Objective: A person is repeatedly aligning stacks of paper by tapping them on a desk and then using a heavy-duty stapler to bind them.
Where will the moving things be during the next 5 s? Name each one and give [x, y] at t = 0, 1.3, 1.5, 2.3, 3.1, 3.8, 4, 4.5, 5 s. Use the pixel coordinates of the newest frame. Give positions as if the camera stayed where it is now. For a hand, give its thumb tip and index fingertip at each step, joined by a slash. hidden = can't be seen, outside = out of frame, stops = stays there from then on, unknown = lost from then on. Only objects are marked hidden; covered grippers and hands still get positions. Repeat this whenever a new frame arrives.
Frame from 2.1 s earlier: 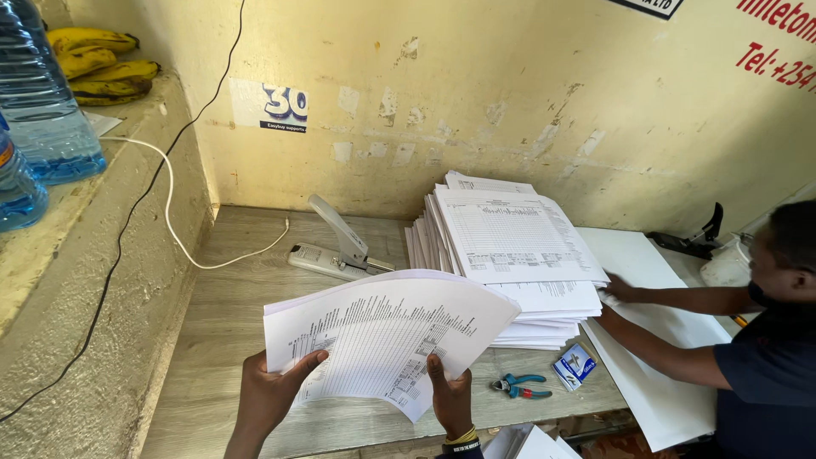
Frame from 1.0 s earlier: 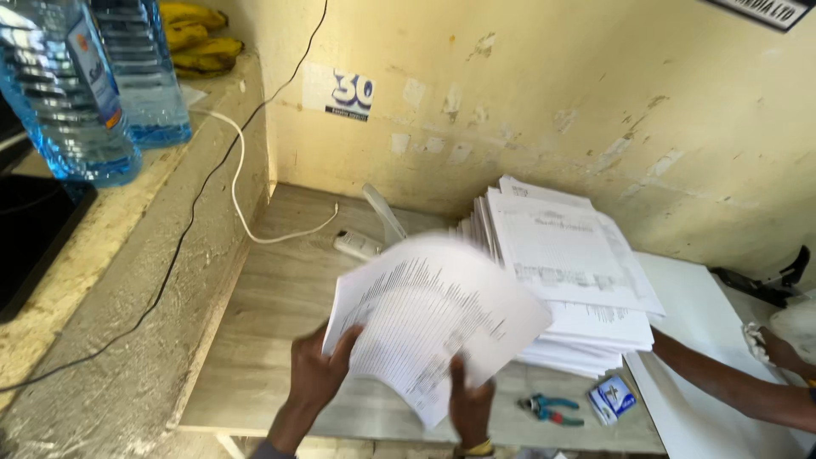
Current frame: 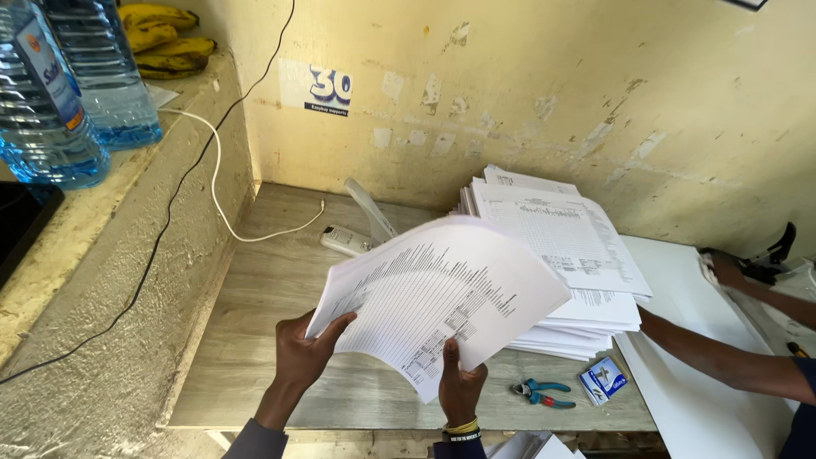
sheaf of printed forms: [431, 301] [404, 323] [403, 324] [386, 324] [350, 389] [368, 349] [369, 350] [373, 342] [370, 348]
left hand: [352, 327]/[342, 342] [418, 305]/[419, 268] [418, 303]/[417, 274] [314, 295]/[303, 294] [283, 354]/[276, 351] [288, 361]/[282, 353] [286, 357]/[280, 353] [284, 338]/[280, 334] [289, 358]/[284, 351]
right hand: [448, 352]/[442, 358] [431, 367]/[425, 377] [430, 367]/[423, 375] [502, 355]/[491, 343] [433, 361]/[427, 353] [480, 369]/[477, 354] [479, 370]/[476, 354] [480, 361]/[478, 346] [468, 376]/[469, 365]

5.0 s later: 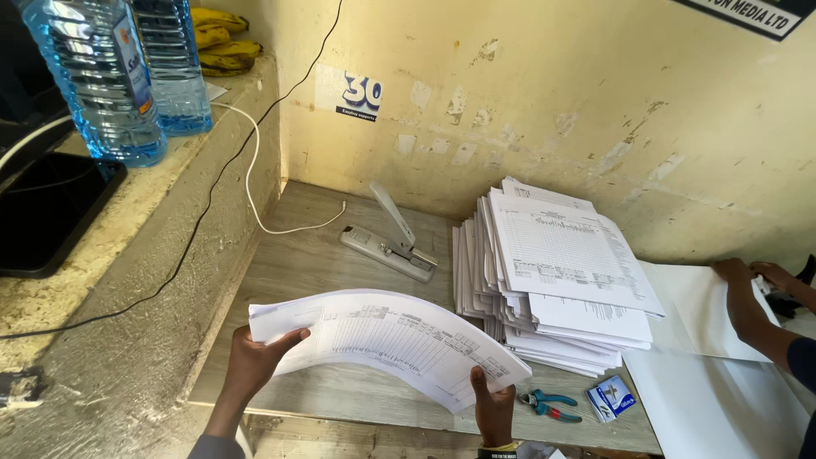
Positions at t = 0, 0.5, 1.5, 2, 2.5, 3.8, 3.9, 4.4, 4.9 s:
sheaf of printed forms: [385, 338] [382, 339] [385, 333] [390, 313] [387, 324] [429, 288] [436, 283] [419, 313] [439, 306]
left hand: [310, 338]/[305, 332] [300, 325]/[293, 331] [306, 340]/[299, 342] [312, 320]/[303, 319] [307, 336]/[303, 339] [368, 284]/[360, 301] [366, 289]/[361, 298] [368, 302]/[355, 318] [377, 293]/[365, 307]
right hand: [478, 375]/[478, 365] [482, 370]/[483, 360] [465, 375]/[467, 367] [474, 356]/[477, 348] [497, 349]/[496, 345] [492, 328]/[488, 317] [495, 332]/[491, 322] [474, 349]/[466, 351] [486, 340]/[480, 336]

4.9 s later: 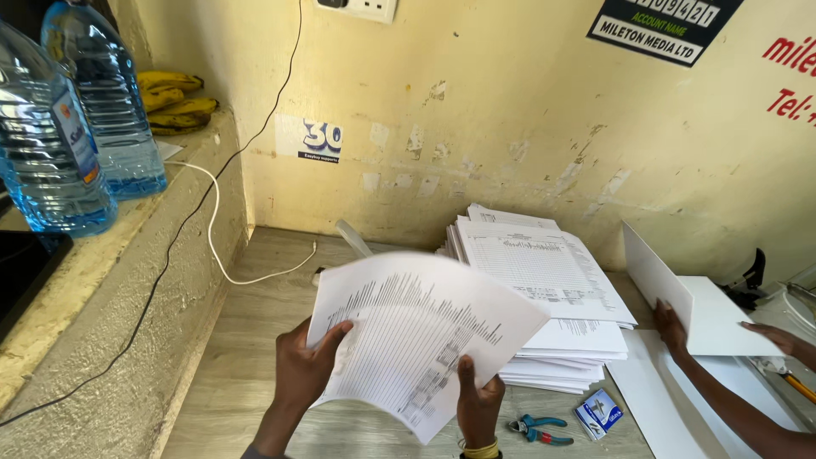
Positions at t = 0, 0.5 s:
sheaf of printed forms: [414, 338] [389, 355]
left hand: [349, 333]/[338, 348] [327, 324]/[326, 341]
right hand: [464, 367]/[459, 364] [448, 385]/[439, 394]

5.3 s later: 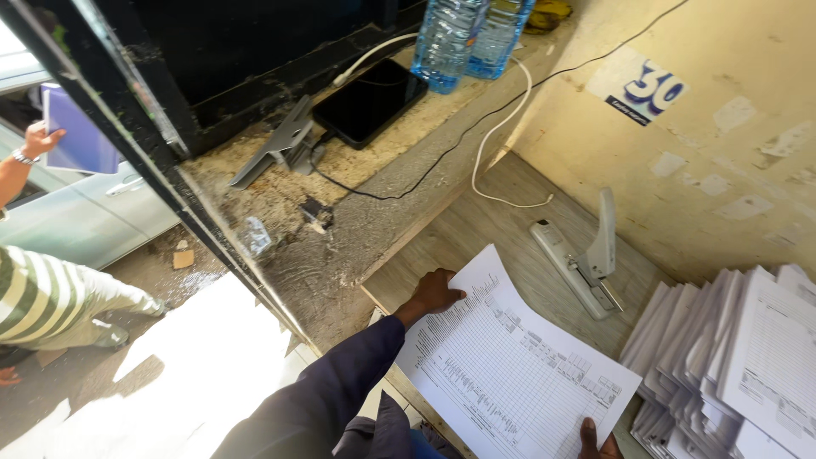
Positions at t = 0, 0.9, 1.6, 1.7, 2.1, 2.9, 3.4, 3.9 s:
sheaf of printed forms: [510, 370] [580, 374] [610, 350] [593, 356] [574, 357] [570, 349] [574, 351] [603, 343]
left hand: [471, 300]/[468, 291] [495, 296]/[485, 291] [527, 280]/[501, 280] [511, 290]/[504, 282] [503, 296]/[494, 288] [503, 272]/[501, 264] [505, 291]/[501, 281] [520, 274]/[492, 281]
right hand: [594, 424]/[598, 418] [651, 450]/[667, 445] [697, 449]/[713, 441] [676, 443]/[683, 439] [639, 446]/[661, 440] [644, 444]/[668, 437] [644, 442]/[669, 436] [672, 440]/[701, 443]

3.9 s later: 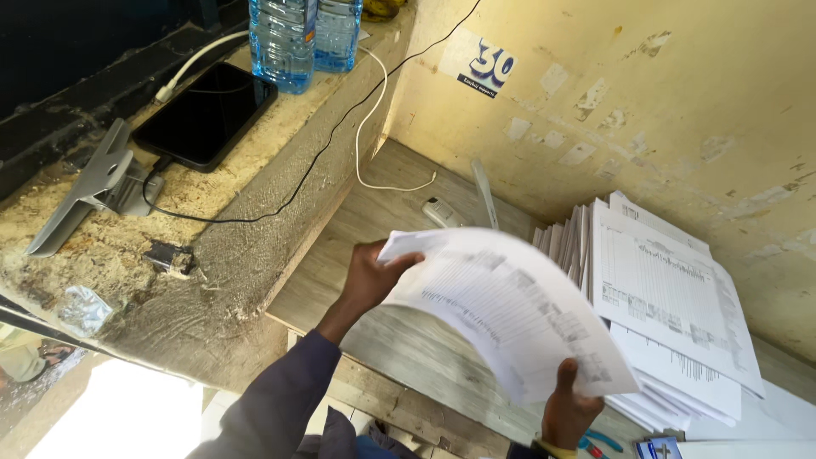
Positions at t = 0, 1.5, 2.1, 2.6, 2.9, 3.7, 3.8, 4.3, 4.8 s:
sheaf of printed forms: [504, 303] [500, 324] [501, 322] [501, 291] [481, 313] [483, 309] [479, 294] [475, 307] [467, 299]
left hand: [422, 262]/[398, 275] [413, 288]/[410, 283] [415, 286]/[410, 279] [422, 263]/[413, 268] [400, 294]/[390, 296] [410, 278]/[381, 291] [413, 268]/[401, 279] [397, 282]/[393, 277] [415, 278]/[394, 293]
right hand: [571, 366]/[590, 359] [550, 379]/[564, 370] [551, 378]/[564, 370] [574, 365]/[592, 352] [533, 376]/[548, 366] [543, 371]/[550, 363] [546, 363]/[551, 356] [556, 369]/[556, 366] [480, 282]/[489, 278]

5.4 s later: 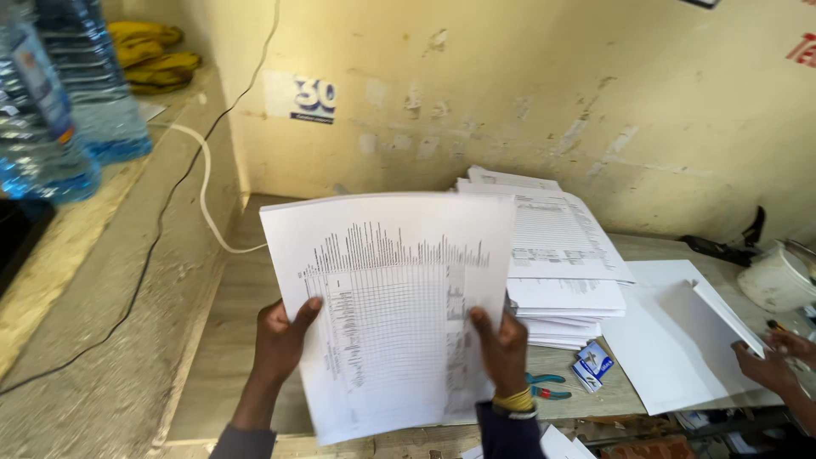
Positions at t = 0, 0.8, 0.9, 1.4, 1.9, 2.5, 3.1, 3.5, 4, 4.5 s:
sheaf of printed forms: [389, 312] [389, 320] [397, 293] [376, 309] [383, 304] [385, 320] [379, 316] [378, 319] [382, 312] [374, 312]
left hand: [320, 308]/[325, 308] [340, 327]/[332, 319] [345, 308]/[340, 320] [334, 325]/[325, 319] [333, 312]/[328, 310] [331, 333]/[326, 332] [384, 283]/[364, 275] [412, 288]/[405, 284] [333, 272]/[312, 283] [284, 324]/[267, 335]
right hand: [476, 317]/[474, 320] [450, 349]/[446, 346] [452, 337]/[448, 331] [425, 358]/[433, 342] [433, 342]/[428, 359] [432, 362]/[427, 374] [427, 362]/[423, 362] [428, 360]/[421, 360] [502, 360]/[493, 350] [496, 341]/[484, 345]

